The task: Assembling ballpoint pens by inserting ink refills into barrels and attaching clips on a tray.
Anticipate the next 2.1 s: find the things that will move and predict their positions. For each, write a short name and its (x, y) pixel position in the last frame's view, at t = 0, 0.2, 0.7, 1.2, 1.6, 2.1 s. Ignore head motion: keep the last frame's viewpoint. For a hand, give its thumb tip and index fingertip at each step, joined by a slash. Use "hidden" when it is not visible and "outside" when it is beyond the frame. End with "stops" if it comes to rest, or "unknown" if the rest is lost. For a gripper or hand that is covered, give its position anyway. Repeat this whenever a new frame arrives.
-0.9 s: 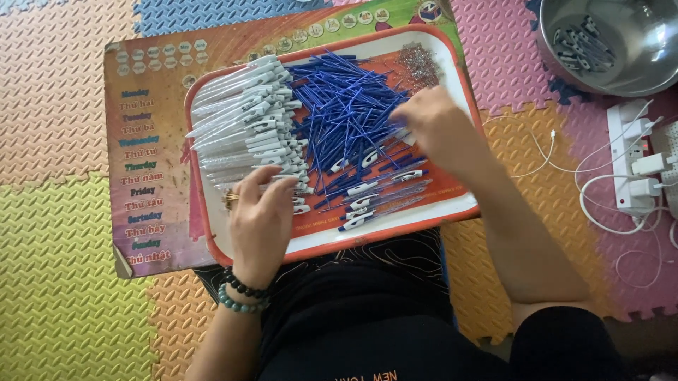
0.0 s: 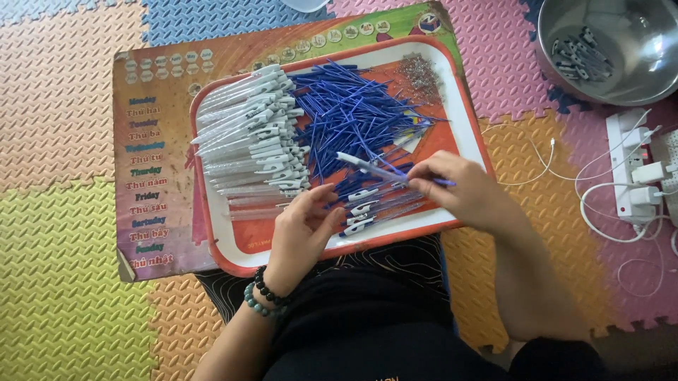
clear pen barrel with white clip: (375, 170) (341, 201) (341, 222) stops
blue ink refill: (424, 178) (394, 208) (380, 200) (368, 200) (379, 193) (380, 203)
right hand: (412, 184)/(412, 183) (380, 213)/(377, 208) (357, 209)/(358, 200) (346, 209)/(344, 208) (341, 206)/(349, 203) (339, 205)/(349, 205)

